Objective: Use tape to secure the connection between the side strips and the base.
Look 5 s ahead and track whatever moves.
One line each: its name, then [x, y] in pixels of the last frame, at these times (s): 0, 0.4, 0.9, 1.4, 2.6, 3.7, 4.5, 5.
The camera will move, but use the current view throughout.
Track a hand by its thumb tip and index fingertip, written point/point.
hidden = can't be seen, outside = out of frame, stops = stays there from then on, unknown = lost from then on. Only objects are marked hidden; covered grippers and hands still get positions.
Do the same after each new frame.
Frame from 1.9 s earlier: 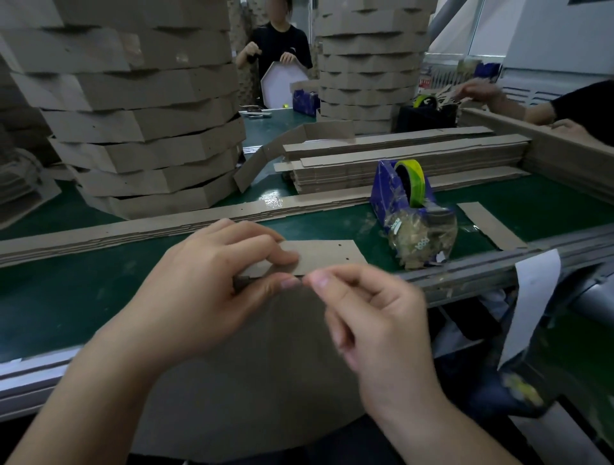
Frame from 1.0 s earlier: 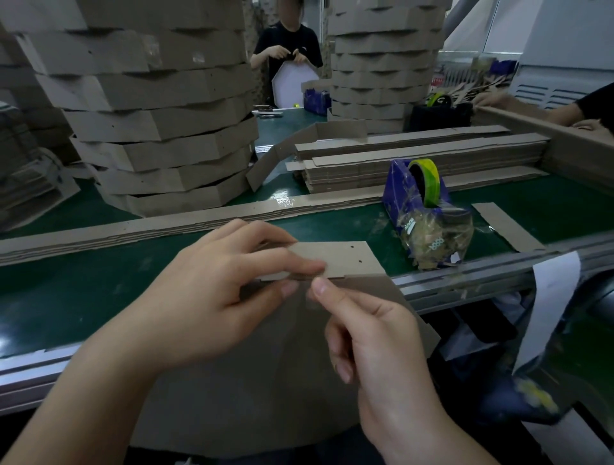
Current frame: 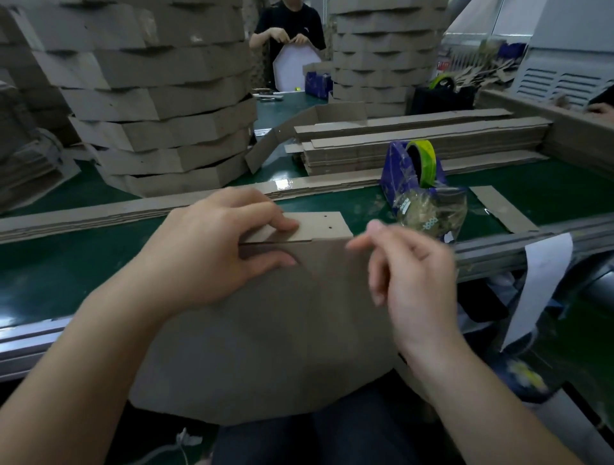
octagonal cardboard tray with side strip: [267, 318] [265, 316] [280, 304] [274, 312] [274, 304] [275, 300] [276, 307] [268, 310]
piece of clear tape: hidden hidden hidden hidden hidden [449, 175] [362, 238] [310, 254]
left hand: [305, 258]/[297, 227] [317, 276]/[282, 224] [275, 252]/[285, 192] [233, 276]/[248, 231] [298, 245]/[300, 245] [301, 242]/[301, 244] [302, 247]/[300, 247] [289, 252]/[296, 250]
right hand: [369, 226]/[347, 254] [318, 213]/[309, 240] [351, 215]/[352, 240] [333, 226]/[319, 222] [410, 164]/[406, 166] [452, 169]/[456, 175] [369, 237]/[357, 245] [312, 250]/[296, 272]

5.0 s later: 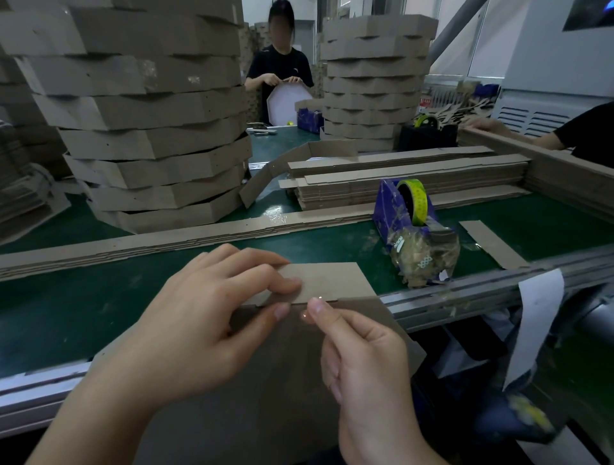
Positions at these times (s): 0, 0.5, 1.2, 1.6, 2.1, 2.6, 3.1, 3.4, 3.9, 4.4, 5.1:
octagonal cardboard tray with side strip: [264, 369] [264, 369] [254, 386] [256, 387] [259, 386] [261, 381] [252, 387] [270, 377] [265, 379] [269, 374] [271, 374]
left hand: [286, 305]/[292, 299] [291, 296]/[316, 295] [319, 299]/[304, 287] [322, 302]/[306, 299] [325, 302]/[309, 298] [293, 334]/[303, 273] [334, 335]/[322, 276] [270, 336]/[282, 267] [256, 324]/[263, 294] [308, 314]/[319, 291] [310, 314]/[319, 296]
right hand: [310, 304]/[293, 325] [308, 306]/[293, 338] [316, 326]/[290, 334] [328, 326]/[289, 328] [327, 340]/[286, 351] [360, 249]/[343, 240] [340, 265]/[324, 302] [354, 279]/[357, 292] [325, 285]/[321, 279] [333, 274]/[320, 273] [430, 215]/[426, 226]

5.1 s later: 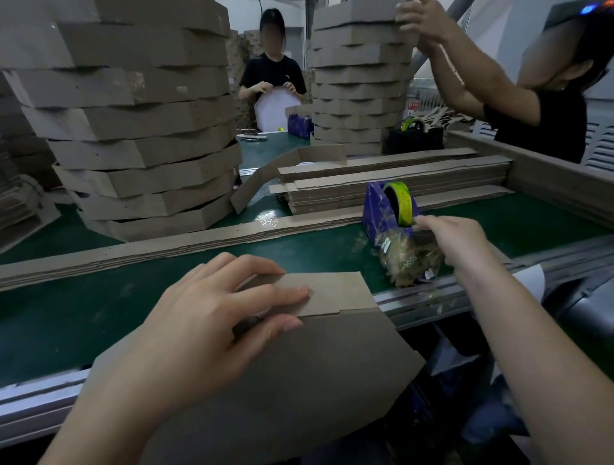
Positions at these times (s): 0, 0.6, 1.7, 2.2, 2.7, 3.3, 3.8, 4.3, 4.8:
octagonal cardboard tray with side strip: [259, 372] [265, 365] [259, 374] [257, 372] [252, 366] [255, 358] [276, 362] [263, 368] [256, 369]
piece of clear tape: [414, 224] [428, 260] [311, 309] [312, 311] hidden hidden hidden hidden hidden
left hand: [295, 313]/[305, 295] [297, 310]/[307, 293] [288, 324]/[310, 290] [336, 294]/[304, 307] [302, 334]/[293, 300] [304, 318]/[312, 271] [246, 330]/[261, 276] [227, 333]/[247, 285] [306, 319]/[321, 300]
right hand: [414, 216]/[411, 227] [434, 252]/[435, 266] [314, 307]/[295, 332] [303, 318]/[293, 332] [367, 271]/[355, 271] [346, 278]/[349, 308] [354, 281]/[333, 265] [336, 288]/[315, 269] [329, 285]/[307, 272]

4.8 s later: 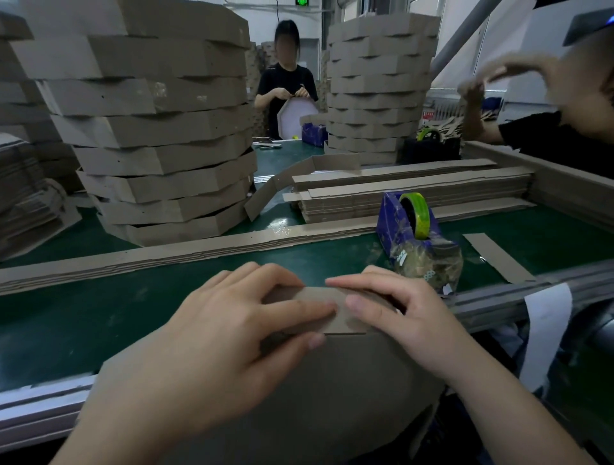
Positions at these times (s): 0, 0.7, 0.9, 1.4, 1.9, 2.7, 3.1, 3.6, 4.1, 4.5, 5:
octagonal cardboard tray with side strip: [269, 385] [272, 384] [272, 383] [274, 379] [272, 379] [270, 386] [260, 390] [248, 392] [244, 392] [291, 379] [268, 387]
piece of clear tape: hidden [443, 233] [433, 237] [445, 258] [354, 326] [327, 328] [317, 340] hidden hidden hidden hidden
left hand: [322, 336]/[337, 315] [317, 335]/[331, 312] [318, 334]/[334, 312] [321, 330]/[334, 309] [318, 319]/[312, 311] [310, 325]/[338, 311] [337, 321]/[309, 328] [307, 351]/[303, 309] [319, 355]/[316, 301] [278, 357]/[281, 289] [310, 337]/[324, 314]
right hand: [345, 300]/[322, 285] [444, 223]/[436, 240] [432, 229]/[430, 238] [445, 254]/[452, 267] [372, 327]/[350, 327] [333, 334]/[308, 350] [303, 347]/[295, 362] [365, 299]/[351, 271] [349, 284]/[331, 319] [371, 279]/[364, 286] [315, 301]/[313, 297]

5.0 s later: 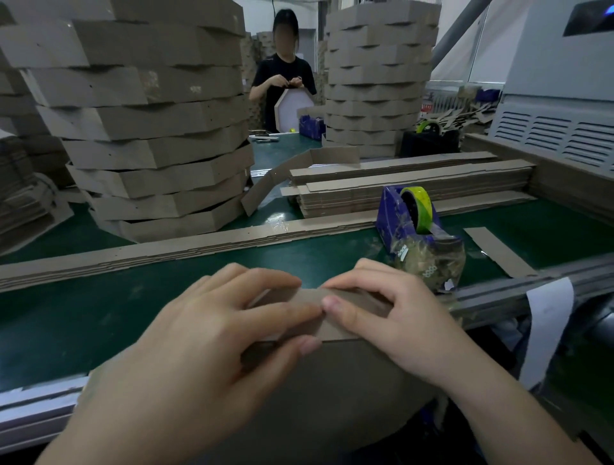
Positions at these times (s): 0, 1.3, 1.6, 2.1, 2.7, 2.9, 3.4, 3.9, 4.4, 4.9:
octagonal cardboard tray with side strip: [269, 391] [274, 382] [274, 382] [277, 376] [272, 383] [271, 385] [271, 388] [264, 389] [253, 387] [237, 383]
piece of clear tape: hidden [382, 246] [438, 229] [451, 257] [387, 314] [334, 333] [332, 332] [338, 336] hidden hidden
left hand: [313, 338]/[327, 314] [313, 335]/[316, 318] [318, 338]/[322, 322] [319, 332]/[322, 316] [317, 327]/[324, 312] [314, 329]/[320, 314] [311, 337]/[341, 317] [357, 327]/[323, 334] [322, 352]/[310, 311] [339, 339]/[339, 308]
right hand: [317, 301]/[314, 295] [391, 236]/[385, 245] [439, 221]/[438, 238] [453, 251]/[455, 259] [394, 317]/[380, 317] [306, 352]/[321, 353] [338, 340]/[317, 365] [347, 348]/[318, 374] [391, 301]/[381, 288] [350, 287]/[352, 310]

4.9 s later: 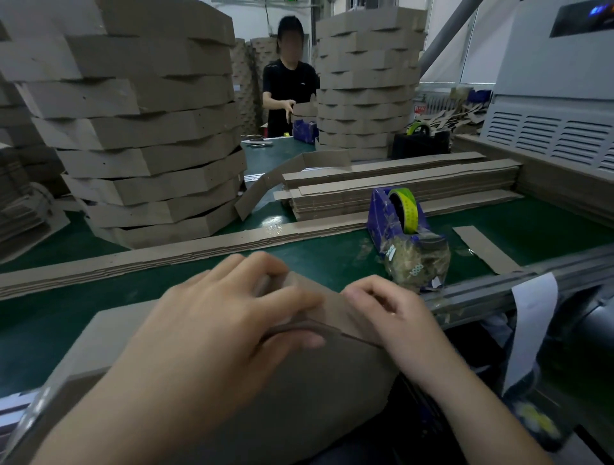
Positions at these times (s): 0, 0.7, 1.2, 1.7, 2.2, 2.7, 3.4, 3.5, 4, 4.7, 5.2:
octagonal cardboard tray with side strip: [225, 379] [251, 374] [260, 376] [263, 376] [268, 367] [261, 369] [259, 370] [258, 370] [255, 374] [247, 383] [232, 392]
piece of clear tape: hidden hidden hidden [423, 230] [435, 264] [352, 311] [326, 323] [325, 321] [325, 318] hidden hidden
left hand: [319, 334]/[322, 305] [304, 324]/[316, 308] [308, 319]/[319, 299] [315, 315]/[323, 296] [316, 306]/[322, 289] [318, 309]/[306, 301] [306, 320]/[329, 302] [305, 318]/[333, 305] [339, 305]/[314, 315] [313, 329]/[297, 301] [335, 341]/[335, 297]
right hand: [334, 286]/[338, 308] [335, 278]/[342, 299] [442, 212]/[438, 217] [425, 226]/[423, 232] [433, 260]/[445, 273] [363, 310]/[349, 317] [334, 320]/[311, 344] [334, 319]/[310, 339] [332, 326]/[307, 336] [396, 286]/[378, 285] [337, 285]/[328, 302]

